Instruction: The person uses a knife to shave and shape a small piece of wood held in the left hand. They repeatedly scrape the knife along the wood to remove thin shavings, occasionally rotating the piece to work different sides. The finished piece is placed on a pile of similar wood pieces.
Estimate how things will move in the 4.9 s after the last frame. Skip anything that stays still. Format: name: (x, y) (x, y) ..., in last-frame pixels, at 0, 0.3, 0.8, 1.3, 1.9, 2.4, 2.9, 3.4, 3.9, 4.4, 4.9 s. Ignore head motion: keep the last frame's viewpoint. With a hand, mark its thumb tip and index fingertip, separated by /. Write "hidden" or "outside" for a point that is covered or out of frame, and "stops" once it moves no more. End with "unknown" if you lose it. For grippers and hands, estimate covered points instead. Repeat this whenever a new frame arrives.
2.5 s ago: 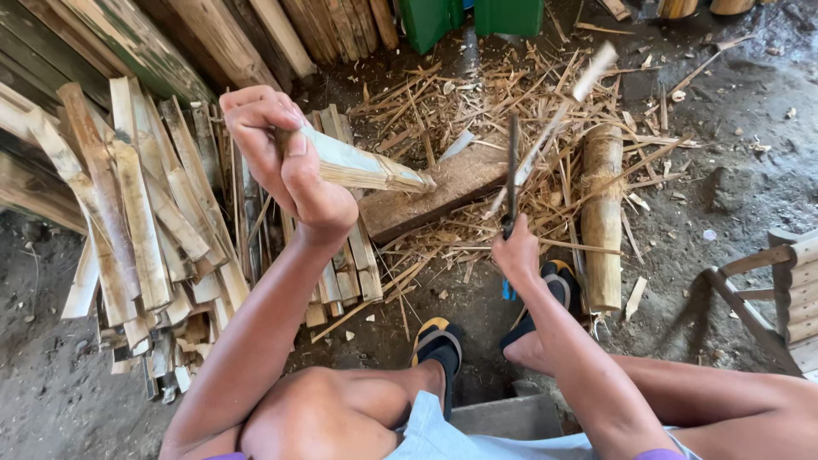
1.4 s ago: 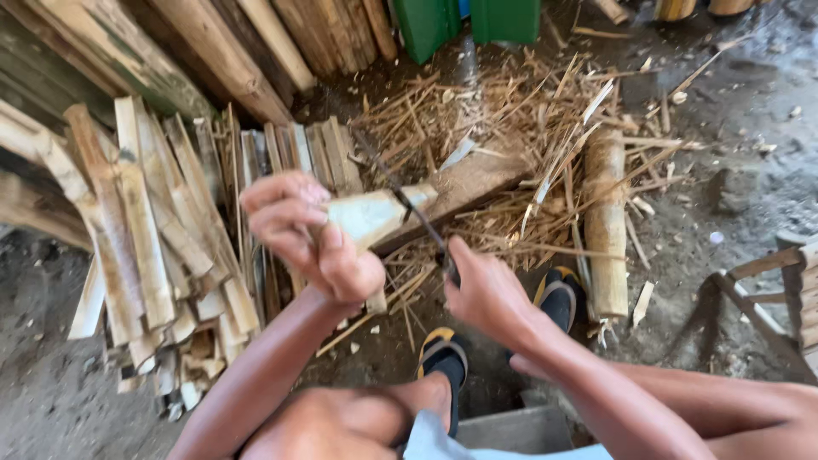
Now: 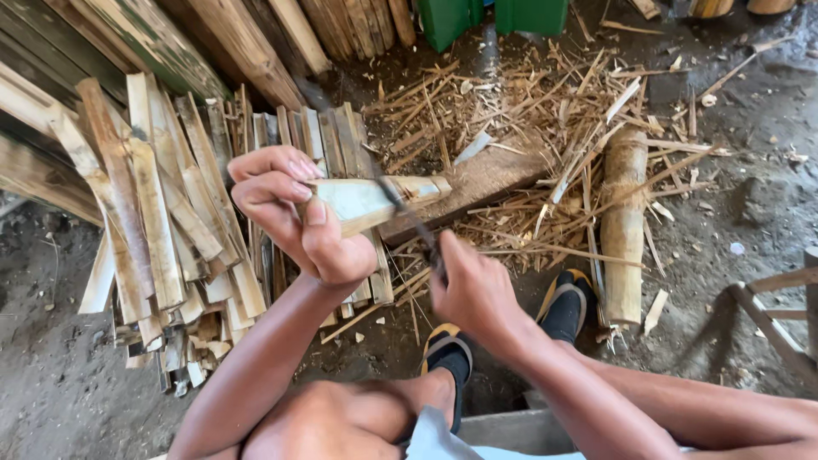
split bamboo slat: (363, 203) (347, 195) (337, 181) (332, 172) (342, 158) (343, 123) (353, 116) (400, 219) (395, 214) stops
long machete knife: (404, 211) (358, 185) (390, 188) (427, 192) (456, 200) (455, 200) (458, 169) (423, 176) (415, 175) (424, 174) (407, 169)
left hand: (314, 208)/(293, 194) (295, 192)/(274, 181) (269, 165)/(274, 147) (251, 147)/(262, 141) (252, 116)/(258, 113) (263, 57)/(274, 43) (294, 74)/(298, 66) (387, 204)/(366, 230) (380, 205)/(364, 223) (384, 205)/(366, 225) (368, 198)/(356, 217)
right hand: (439, 273)/(450, 263) (437, 282)/(447, 259) (439, 250)/(446, 233) (444, 242)/(451, 231) (463, 244)/(473, 227) (473, 250)/(480, 239) (481, 247)/(490, 235) (462, 267)/(476, 250) (452, 263)/(468, 246) (459, 248)/(471, 233) (449, 260)/(460, 241)

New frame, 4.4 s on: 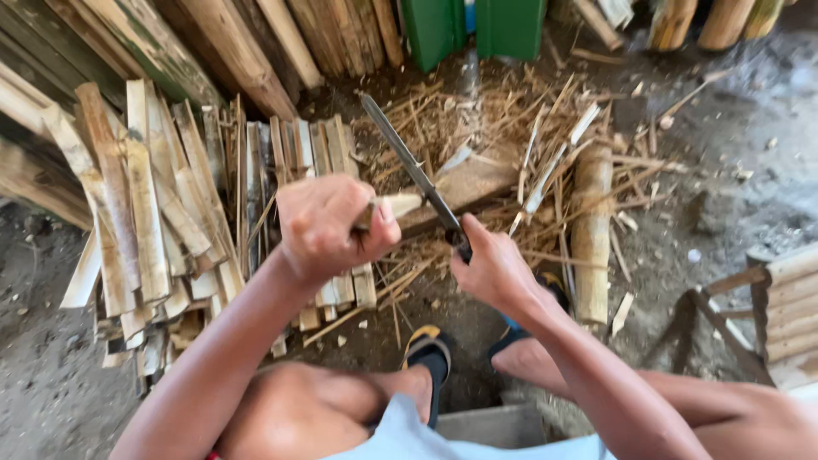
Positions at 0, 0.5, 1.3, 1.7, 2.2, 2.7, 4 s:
split bamboo slat: (396, 206) (391, 203) (390, 194) (374, 190) (366, 191) (377, 190) (370, 197)
long machete knife: (419, 176) (405, 170) (421, 186) (372, 163) (444, 203) (437, 203) (403, 211)
left hand: (384, 193)/(367, 214) (371, 186)/(359, 206) (362, 165)/(354, 192) (347, 172)/(333, 196) (326, 157)/(319, 190) (347, 165)/(335, 200) (324, 184)/(319, 209)
right hand: (450, 245)/(461, 231) (441, 253)/(452, 237) (445, 251)/(458, 237) (436, 260)/(447, 241) (470, 260)/(477, 248) (466, 270)/(473, 253) (437, 267)/(448, 253)

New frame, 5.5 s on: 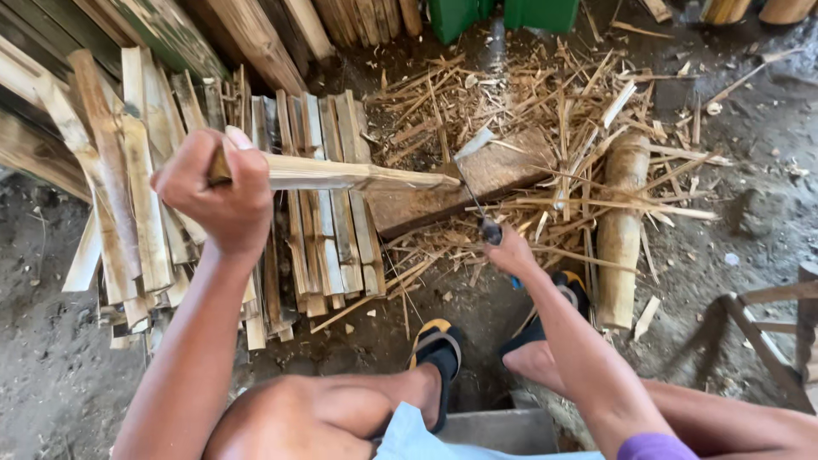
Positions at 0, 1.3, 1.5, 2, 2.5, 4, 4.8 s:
split bamboo slat: (332, 175) (339, 179) (340, 180) (319, 179) (316, 180) (316, 191) (317, 176)
long machete knife: (469, 189) (396, 194) (434, 189) (407, 198) (409, 194) (428, 205) (473, 197)
left hand: (238, 147)/(240, 181) (245, 155)/(247, 184) (238, 147)/(241, 177) (206, 144)/(213, 180) (194, 157)/(202, 194) (192, 154)/(199, 188) (202, 139)/(210, 175)
right hand: (492, 256)/(500, 240) (441, 263)/(454, 264) (450, 242)/(463, 257) (453, 246)/(457, 245) (457, 251)/(469, 251) (469, 249)/(479, 256) (491, 239)/(505, 255)

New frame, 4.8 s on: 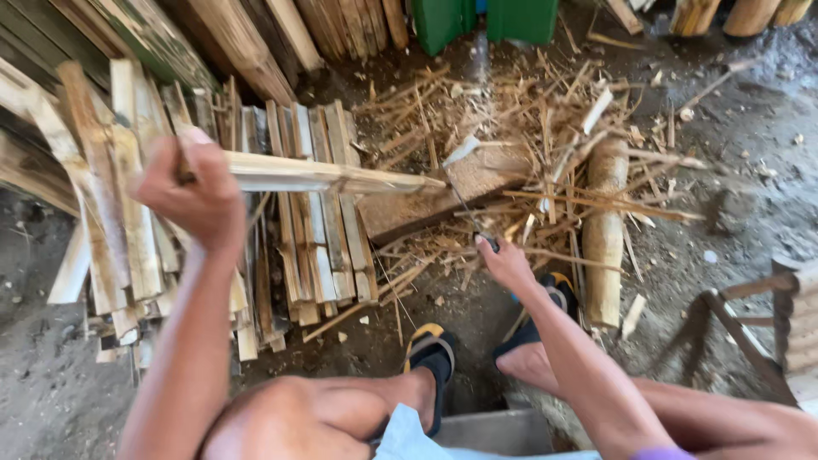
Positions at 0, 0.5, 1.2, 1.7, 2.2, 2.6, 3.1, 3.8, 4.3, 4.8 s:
split bamboo slat: (307, 176) (342, 178) (335, 181) (318, 176) (309, 169) (336, 172) (322, 161) (322, 170) (314, 172) (310, 179)
long machete knife: (458, 198) (382, 172) (421, 199) (448, 198) (446, 194) (377, 167) (384, 186) (393, 191) (423, 202) (450, 209)
left hand: (193, 141)/(201, 177) (281, 143)/(277, 180) (241, 136)/(250, 168) (200, 140)/(217, 167) (196, 122)/(214, 158) (257, 130)/(260, 161) (217, 121)/(232, 150) (215, 118)/(230, 154) (196, 125)/(218, 158) (185, 129)/(207, 156)
right hand: (477, 238)/(490, 253) (423, 264)/(435, 275) (440, 243)/(445, 253) (458, 229)/(463, 245) (463, 232)/(471, 252) (405, 244)/(417, 257) (410, 249)/(422, 251) (428, 254)/(432, 263) (438, 246)/(444, 261) (456, 246)/(464, 257)

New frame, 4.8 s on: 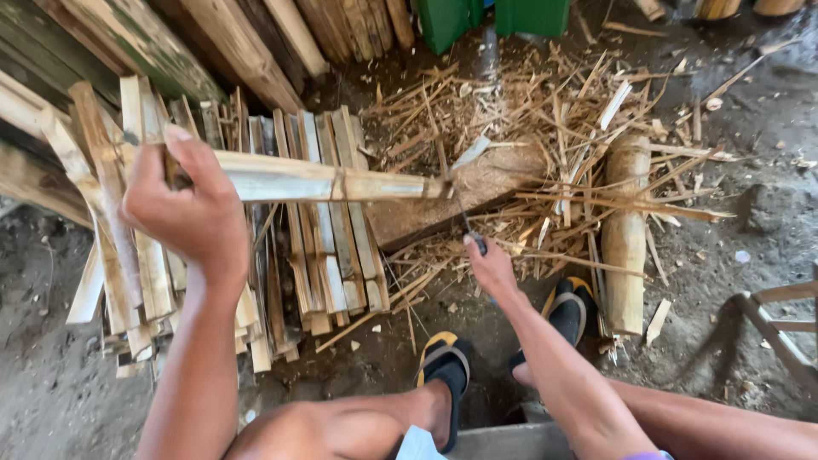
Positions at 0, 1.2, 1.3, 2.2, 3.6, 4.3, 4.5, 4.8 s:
split bamboo slat: (304, 181) (358, 173) (363, 194) (361, 198) (364, 185) (360, 190) (352, 179) (346, 176)
long machete knife: (458, 202) (413, 159) (418, 156) (396, 156) (430, 145) (421, 180) (373, 145) (455, 194)
left hand: (168, 136)/(194, 162) (388, 186)/(344, 159) (403, 203)/(354, 173) (375, 211)/(345, 199) (351, 186)/(332, 180) (330, 174)/(306, 174) (326, 171)/(304, 167) (292, 130)/(276, 141)
right hand: (464, 240)/(474, 251) (461, 272)/(477, 246) (461, 268)/(473, 239) (444, 264)/(463, 244) (455, 279)/(466, 264) (453, 253)/(464, 243) (446, 270)/(456, 252) (470, 244)/(480, 230)

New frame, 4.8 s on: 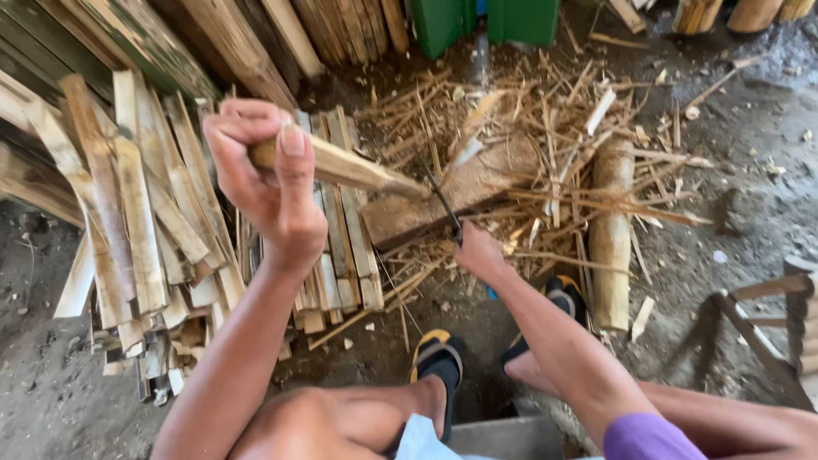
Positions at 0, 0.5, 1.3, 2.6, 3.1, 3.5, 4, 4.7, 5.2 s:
split bamboo slat: (339, 166) (334, 155) (348, 183) (342, 193) (320, 188) (326, 186) (323, 176) (312, 174) (301, 166)
long machete knife: (440, 194) (444, 197) (329, 171) (354, 179) (364, 175) (397, 180) (373, 192) (401, 194) (425, 201)
left hand: (288, 121)/(271, 131) (299, 122)/(280, 133) (298, 163)/(278, 173) (314, 175)/(270, 184) (273, 157)/(234, 172) (283, 135)/(238, 153) (270, 154)/(229, 172) (263, 141)/(225, 160) (222, 125)/(187, 143)
right hand: (454, 242)/(464, 229) (465, 254)/(469, 233) (426, 286)/(438, 267) (420, 279)/(432, 260) (412, 279)/(427, 264) (428, 258)/(441, 240) (409, 267)/(423, 245) (421, 259)/(432, 243) (438, 244)/(445, 228)

